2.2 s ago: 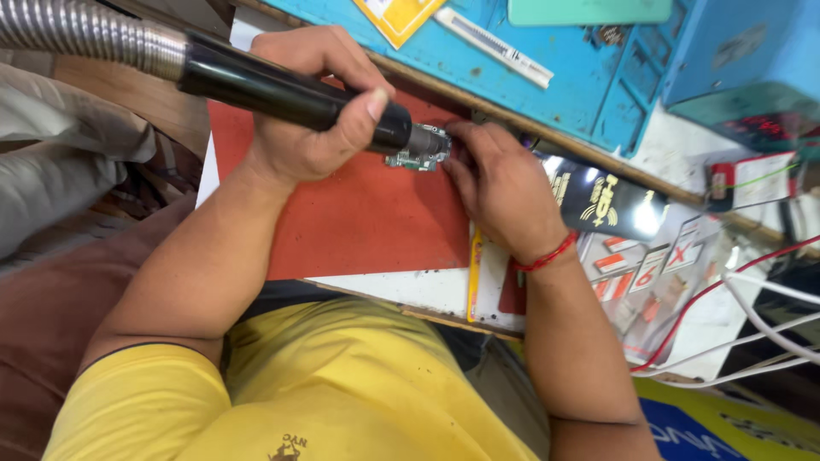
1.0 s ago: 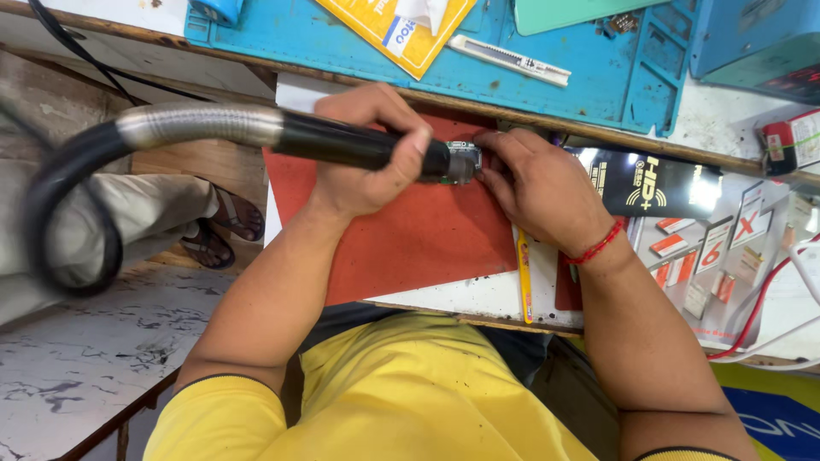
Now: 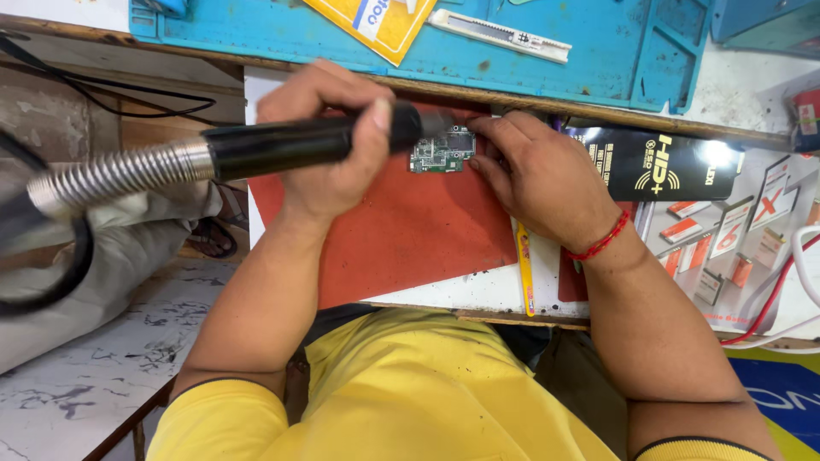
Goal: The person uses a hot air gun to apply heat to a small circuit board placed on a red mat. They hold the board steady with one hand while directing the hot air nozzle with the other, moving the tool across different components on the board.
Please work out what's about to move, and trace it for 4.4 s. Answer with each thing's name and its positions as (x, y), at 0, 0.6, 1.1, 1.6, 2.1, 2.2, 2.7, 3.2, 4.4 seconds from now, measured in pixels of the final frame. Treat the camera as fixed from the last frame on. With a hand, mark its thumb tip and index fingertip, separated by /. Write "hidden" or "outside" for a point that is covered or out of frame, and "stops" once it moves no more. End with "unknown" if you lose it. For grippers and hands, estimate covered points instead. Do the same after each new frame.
black hot air gun with metal spring hose: (310, 142) (306, 148) (307, 147) (314, 148) (314, 148) (325, 157) (326, 163) (321, 153) (326, 153)
left hand: (384, 105)/(370, 101) (381, 119)/(370, 111) (381, 117)/(369, 112) (389, 119)/(375, 114) (388, 114)/(373, 105) (402, 144)/(387, 128) (401, 137)/(389, 128) (395, 118)/(380, 109) (391, 128)/(379, 123)

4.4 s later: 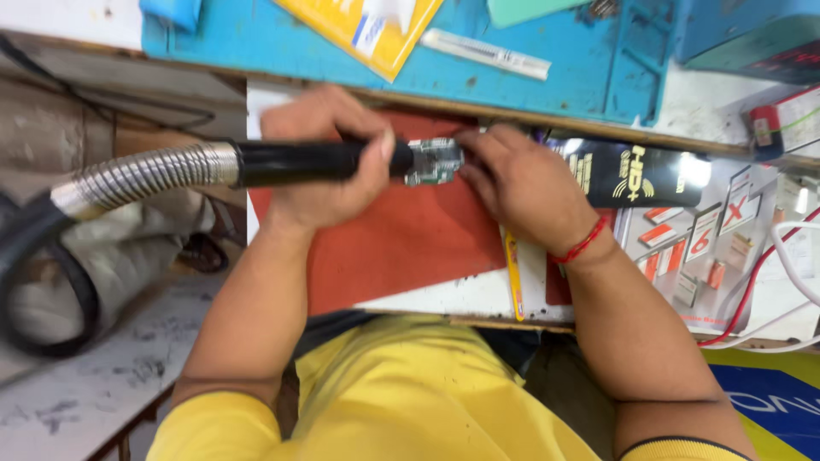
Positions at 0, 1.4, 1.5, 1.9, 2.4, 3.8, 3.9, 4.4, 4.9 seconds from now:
black hot air gun with metal spring hose: (323, 161) (310, 153) (310, 155) (297, 158) (319, 153) (333, 158) (327, 162) (320, 167) (333, 175)
left hand: (387, 138)/(375, 133) (379, 122)/(363, 116) (386, 148)/(375, 141) (371, 138)/(358, 129) (389, 146)/(376, 144) (401, 133)/(384, 126) (397, 138)/(382, 134) (391, 149)/(376, 136) (402, 158)/(381, 143)
right hand: (463, 173)/(460, 141) (463, 169)/(463, 128) (462, 175)/(459, 123) (461, 178)/(456, 138) stops

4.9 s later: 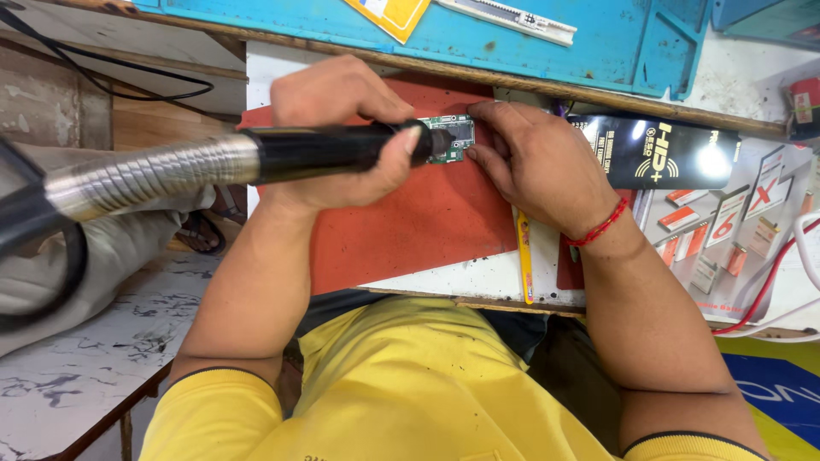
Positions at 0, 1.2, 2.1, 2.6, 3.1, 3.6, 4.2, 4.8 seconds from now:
black hot air gun with metal spring hose: (341, 149) (343, 154) (345, 147) (333, 145) (335, 146) (336, 146) (315, 124) (335, 141)
left hand: (415, 132)/(393, 115) (422, 135)/(404, 123) (419, 124)/(400, 108) (408, 116)/(390, 103) (414, 137)/(397, 122) (419, 125)/(398, 112) (397, 99)/(378, 92) (412, 116)/(394, 104)

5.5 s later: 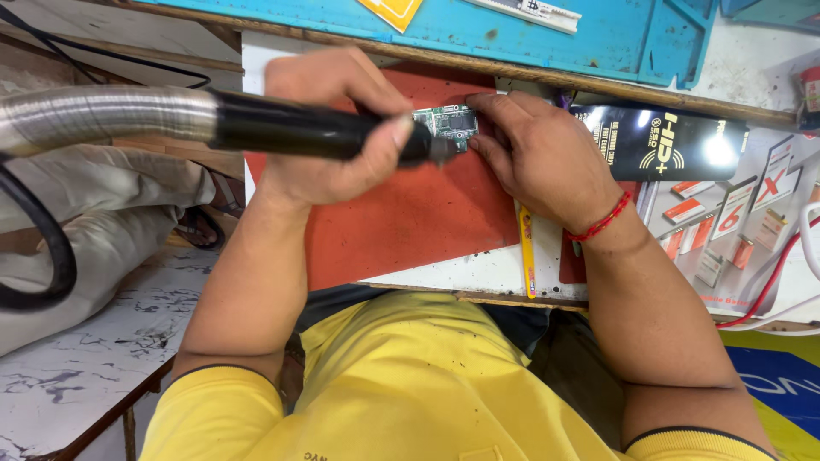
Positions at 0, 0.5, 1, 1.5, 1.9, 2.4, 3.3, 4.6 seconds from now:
black hot air gun with metal spring hose: (320, 133) (350, 136) (347, 136) (329, 123) (341, 132) (340, 130) (331, 124) (304, 105)
left hand: (404, 123)/(390, 110) (427, 124)/(403, 112) (423, 126)/(402, 114) (414, 110)/(395, 102) (421, 119)/(401, 111) (421, 118)/(399, 109) (413, 102)/(392, 97) (383, 90)/(365, 89)

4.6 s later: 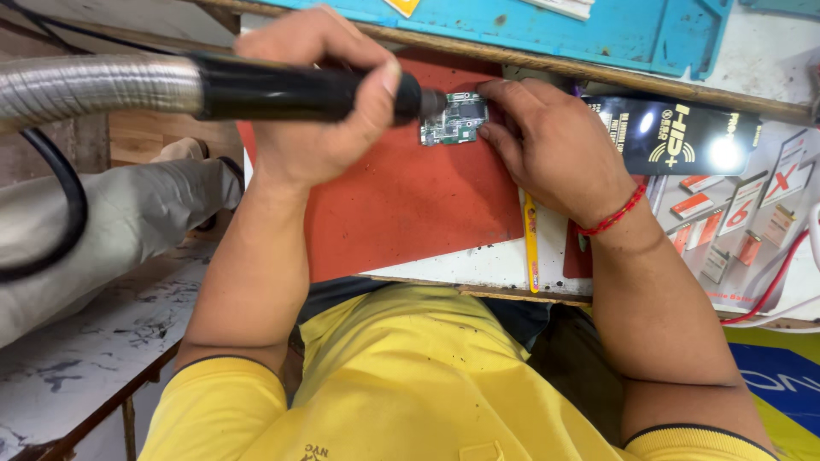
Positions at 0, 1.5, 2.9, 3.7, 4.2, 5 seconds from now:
black hot air gun with metal spring hose: (307, 93) (288, 89) (291, 93) (297, 103) (327, 123) (344, 116)
left hand: (388, 78)/(370, 77) (371, 67)/(354, 63) (373, 69)/(358, 69) (386, 86)/(368, 82) (412, 108)/(392, 88) (419, 90)/(402, 83)

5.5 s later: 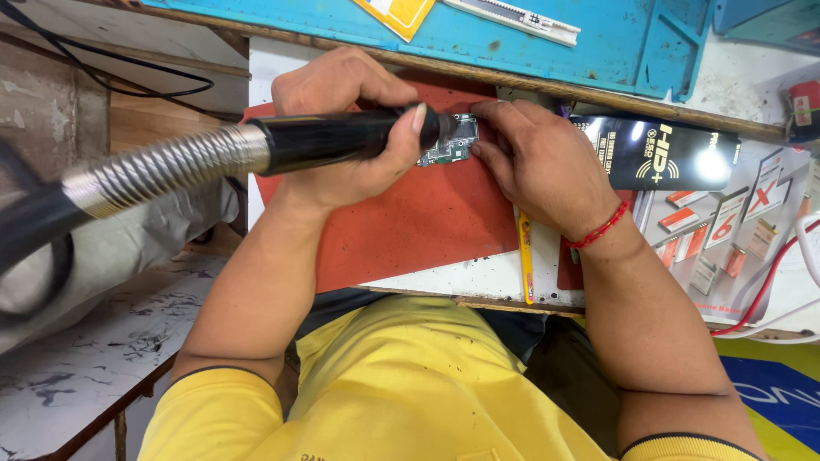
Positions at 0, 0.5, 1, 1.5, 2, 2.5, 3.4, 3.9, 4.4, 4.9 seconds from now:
black hot air gun with metal spring hose: (348, 136) (341, 127) (345, 137) (336, 135) (346, 145) (344, 143) (348, 142) (344, 133) (340, 127) (336, 121)
left hand: (420, 111)/(395, 104) (416, 105)/(397, 97) (423, 123)/(402, 111) (409, 107)/(389, 102) (419, 133)/(402, 119) (417, 124)/(399, 113) (422, 123)/(402, 110) (413, 108)/(397, 104) (415, 96)/(398, 92) (414, 95)/(396, 93)

